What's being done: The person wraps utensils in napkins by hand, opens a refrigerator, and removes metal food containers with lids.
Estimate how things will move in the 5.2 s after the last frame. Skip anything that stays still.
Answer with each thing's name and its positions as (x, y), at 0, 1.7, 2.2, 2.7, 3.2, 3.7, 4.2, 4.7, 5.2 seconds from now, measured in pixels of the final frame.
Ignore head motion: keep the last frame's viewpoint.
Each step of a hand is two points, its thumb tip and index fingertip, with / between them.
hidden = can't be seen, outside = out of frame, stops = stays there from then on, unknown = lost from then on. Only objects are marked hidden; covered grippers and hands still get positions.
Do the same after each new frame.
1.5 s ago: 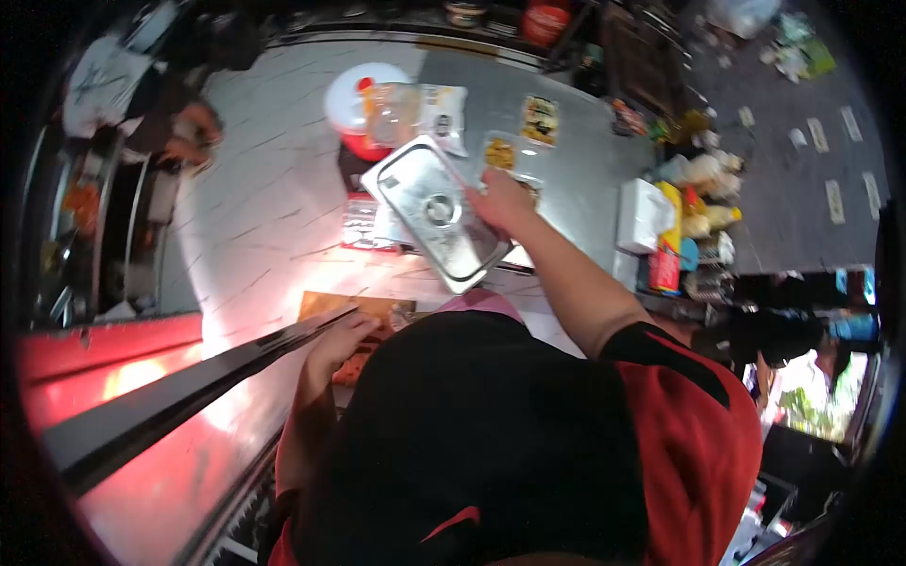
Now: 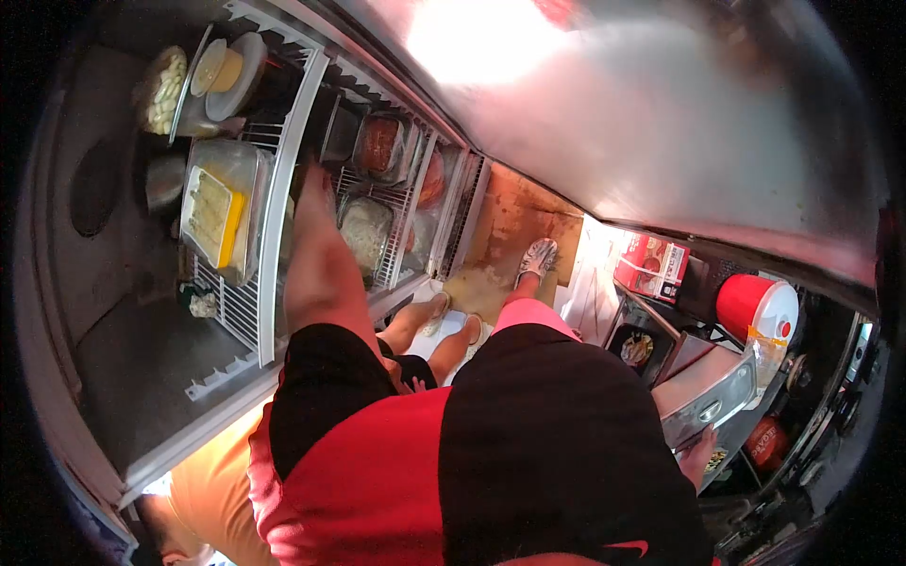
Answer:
large shiny steel food pan with lid: (705, 400) (703, 402) (706, 392) (713, 382) stops
large steel food pan with lid: (328, 126) (327, 155) (397, 245) (538, 385) (595, 428) (714, 479) (677, 526) (649, 511) hidden
refrigerator glass door: (651, 127) (651, 127) (651, 127) (651, 127) (651, 127) (651, 127) (651, 127) (476, 132) (543, 80)
left hand: (309, 148)/(319, 163) (297, 193)/(306, 181) (408, 278)/(414, 259) (523, 417)/(525, 402) (542, 464)/(556, 442) (664, 488)/(684, 470) (603, 424)/(602, 414) (606, 327)/(600, 306) (617, 287)/(612, 252)
right hand: (714, 423)/(707, 418) (714, 424)/(706, 420) (711, 420)/(702, 414) (723, 408)/(717, 402) (719, 415)/(720, 412) (709, 499)/(708, 486) (668, 542)/(672, 535) (641, 523)/(637, 519) (687, 486)/(683, 489)

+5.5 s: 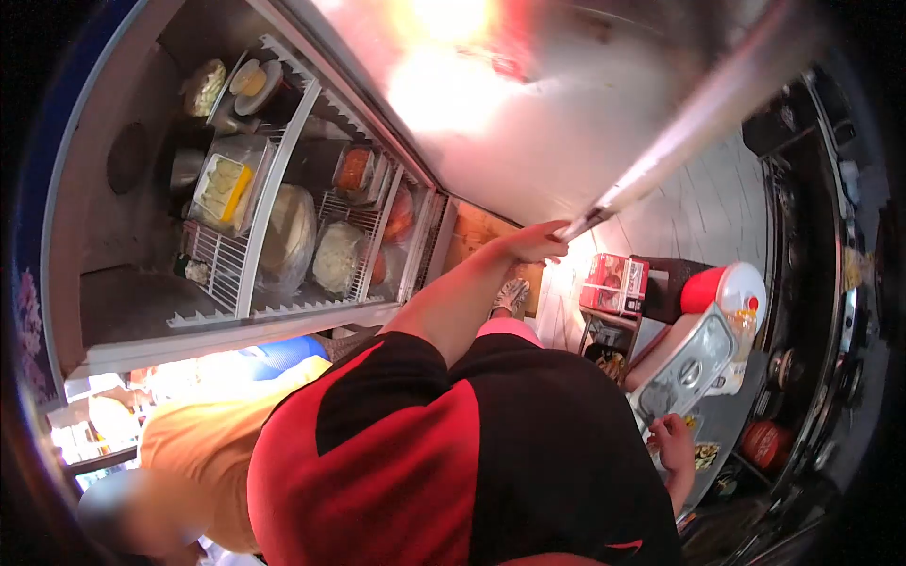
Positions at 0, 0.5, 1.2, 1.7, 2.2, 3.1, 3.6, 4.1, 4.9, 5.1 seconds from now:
large shiny steel food pan with lid: (687, 371) (687, 371) (687, 371) (687, 371) (687, 371) (687, 371) (687, 371) (682, 366) (719, 451) (715, 464)
small steel pan of yellow food: hidden (322, 165) (324, 165) (327, 166) (327, 162) (313, 168) (360, 238) (556, 386) (672, 450) (681, 447)
small steel pan lid: hidden hidden hidden hidden hidden (303, 176) (315, 211) (507, 313) (649, 384) (667, 397)
refrigerator glass door: (545, 102) (552, 100) (552, 100) (552, 100) (552, 100) (560, 102) (520, 102) stops
left hand: (567, 253)/(568, 227) (327, 192)/(332, 195) (317, 182)/(325, 189) (321, 181)/(326, 188) (311, 175)/(316, 180) (296, 207)/(282, 189) (319, 251)/(323, 246) (465, 353)/(474, 329) (609, 396)/(616, 389) (632, 403)/(639, 396)
right hand: (657, 422)/(658, 426) (663, 363)/(665, 369) (659, 351)/(662, 360) (656, 361)/(659, 369) (650, 356)/(657, 364) (650, 192)/(639, 211) (618, 310)/(628, 280) (694, 391)/(694, 394) (716, 482)/(718, 469) (712, 492)/(714, 478)

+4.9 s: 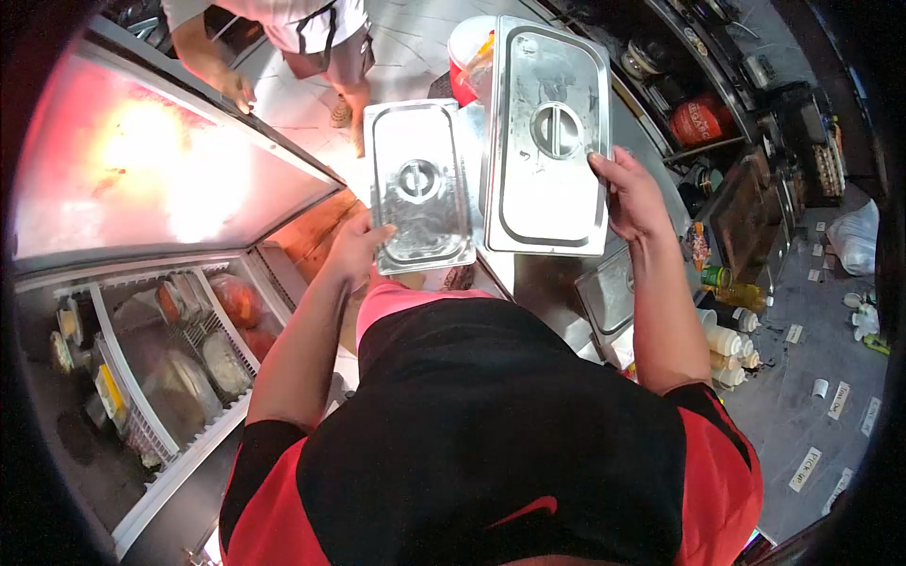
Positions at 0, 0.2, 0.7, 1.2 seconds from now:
large shiny steel food pan with lid: (552, 136) (567, 148) (585, 177) (582, 178)
small steel pan of yellow food: (422, 190) (454, 176) (516, 150) (516, 150)
small steel pan lid: (418, 180) (458, 168) (449, 132) (415, 123)
left hand: (393, 228)/(399, 217) (430, 208)/(436, 197) (398, 146)/(401, 156) (375, 162)/(381, 168)
right hand: (593, 158)/(581, 149) (605, 172)/(592, 161) (620, 202)/(610, 192) (618, 200)/(609, 195)

